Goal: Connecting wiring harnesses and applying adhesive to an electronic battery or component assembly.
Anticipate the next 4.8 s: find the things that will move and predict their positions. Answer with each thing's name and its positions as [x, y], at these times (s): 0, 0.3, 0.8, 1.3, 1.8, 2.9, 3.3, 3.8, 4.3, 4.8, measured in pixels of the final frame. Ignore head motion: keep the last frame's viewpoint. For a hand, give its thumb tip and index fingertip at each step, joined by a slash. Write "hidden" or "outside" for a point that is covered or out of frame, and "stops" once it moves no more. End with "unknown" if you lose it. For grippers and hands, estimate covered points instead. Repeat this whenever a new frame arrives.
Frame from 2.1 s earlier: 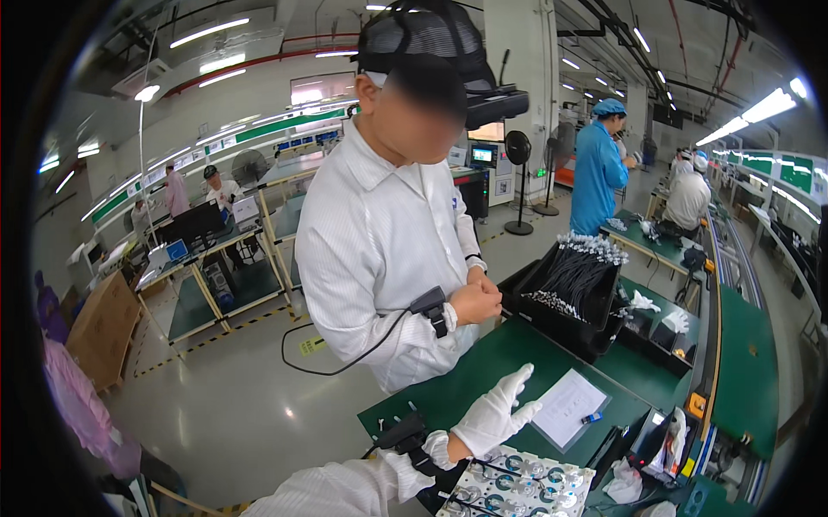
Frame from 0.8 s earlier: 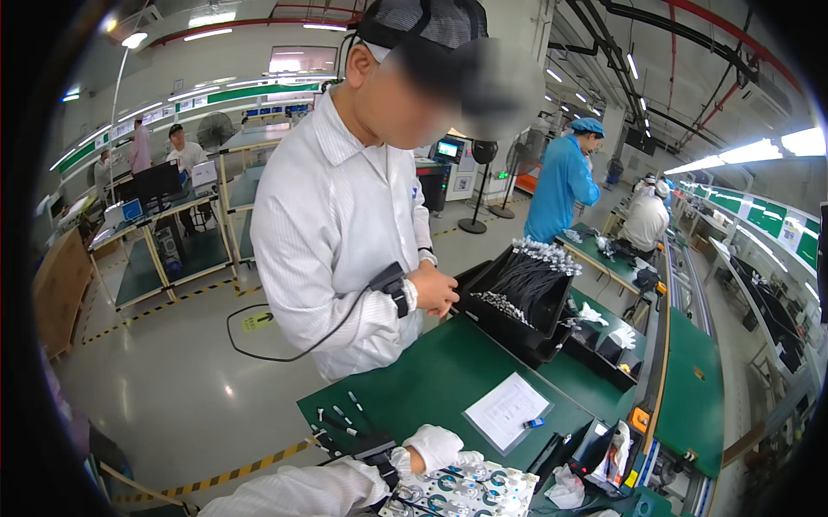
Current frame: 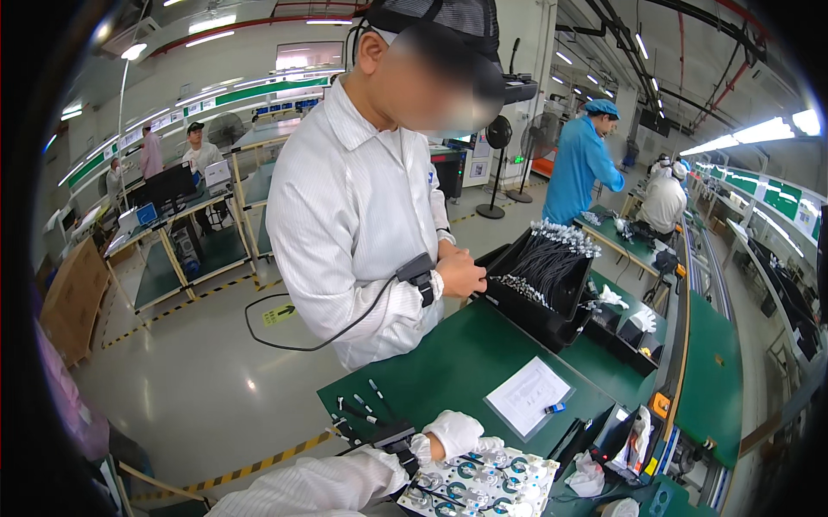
white battery pack with blue cells and black cables: [479, 486] [482, 472] [482, 482] [486, 479] [485, 479] [479, 481] [479, 481] [479, 481] [485, 480] [492, 472]
adhesive dispenser syringe with green cap: hidden outside outside outside outside outside [585, 503] [557, 511] [558, 505] [551, 503]
left hand: [496, 445]/[465, 441] [482, 428]/[457, 425] [482, 432]/[455, 425] [485, 430]/[456, 422] [484, 429]/[456, 422] [512, 389]/[520, 367] [496, 364]/[503, 358] [501, 348]/[505, 338] [501, 446]/[476, 437] [498, 342]/[506, 352]
right hand: outside outside outside outside outside outside [617, 499]/[603, 488] [591, 504]/[578, 496] [593, 494]/[577, 491] [580, 494]/[567, 488]

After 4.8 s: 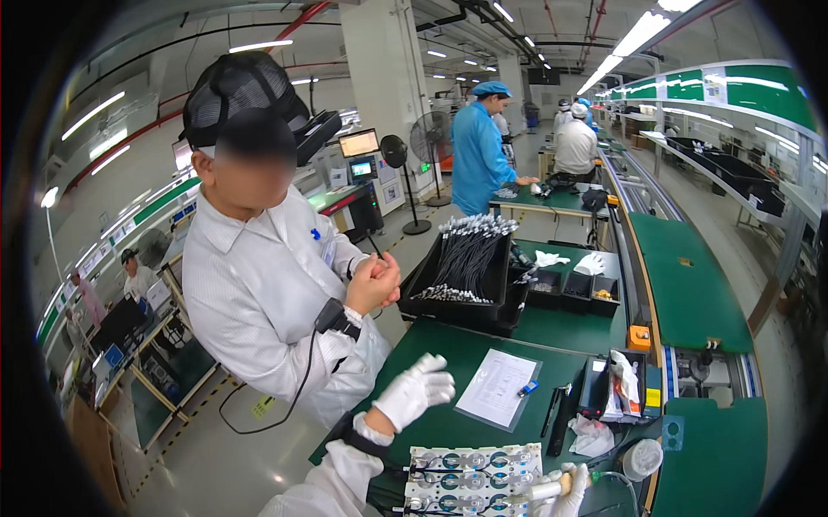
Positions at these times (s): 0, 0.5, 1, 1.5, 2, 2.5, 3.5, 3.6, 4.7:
adhesive dispenser syringe with green cap: [556, 487] [556, 490] [559, 490] [551, 489] [551, 485] [562, 489] [565, 463] stops
left hand: [428, 362]/[443, 367] [476, 429]/[467, 426] [479, 456]/[456, 453] [473, 454]/[453, 452] [475, 449]/[455, 447] [449, 367]/[411, 325] [489, 477]/[464, 477] stops
right hand: [583, 467]/[566, 468] [583, 470]/[567, 470] [589, 471]/[572, 472] [582, 470]/[566, 471] [577, 465]/[563, 467] [590, 468]/[573, 471] [574, 447]/[569, 444] [570, 451]/[569, 448] [565, 453]/[563, 451]

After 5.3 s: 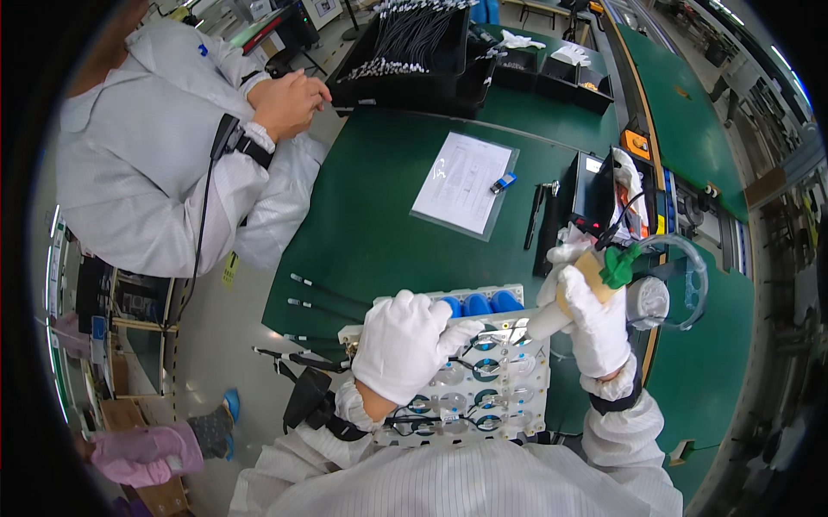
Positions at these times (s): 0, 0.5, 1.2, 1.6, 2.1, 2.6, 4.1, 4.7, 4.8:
white battery pack with blue cells and black cables: [455, 368] [439, 370] [432, 370] [443, 381] [439, 368] [449, 380] [449, 383] [442, 385] [442, 383]
adhesive dispenser syringe with green cap: [576, 293] [504, 308] [495, 296] [514, 314] [589, 345] [556, 387] [547, 373] [508, 396] [502, 395]
left hand: [473, 331]/[435, 329] [468, 334]/[438, 329] [466, 327]/[439, 318] [481, 324]/[450, 315] [458, 318]/[428, 315] [474, 329]/[442, 323] stops
right hand: [554, 278]/[554, 258] [467, 321]/[480, 307] [468, 303]/[480, 294] [491, 298]/[495, 295] [607, 320]/[598, 301] [569, 377]/[568, 363] [518, 366]/[531, 351] [479, 403]/[494, 388] [475, 400]/[492, 384]

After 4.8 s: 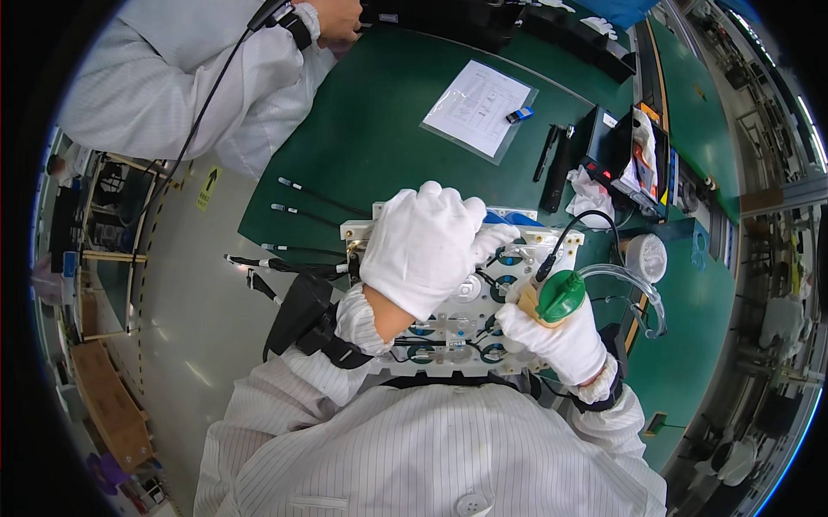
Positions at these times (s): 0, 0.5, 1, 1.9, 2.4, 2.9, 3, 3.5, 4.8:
white battery pack with blue cells and black cables: [461, 295] [461, 292] [460, 295] [471, 285] [457, 281] [457, 281] [457, 281] [457, 281] [458, 271]
adhesive dispenser syringe with green cap: [540, 308] [536, 303] [547, 300] [741, 288] [723, 277] stops
left hand: [498, 234]/[461, 228] [499, 232]/[460, 227] [498, 232]/[460, 227] [466, 213]/[438, 217] [331, 336]/[325, 326] [367, 284]/[366, 241] [374, 270]/[364, 236] [347, 309]/[358, 283] [368, 299]/[396, 299]
right hand: [495, 320]/[510, 306] [489, 317]/[506, 308] [503, 308]/[517, 299] [716, 252]/[718, 255] [587, 311]/[612, 296] [501, 322]/[514, 291] [504, 318]/[515, 288] [507, 318]/[510, 295] [507, 332]/[512, 293]

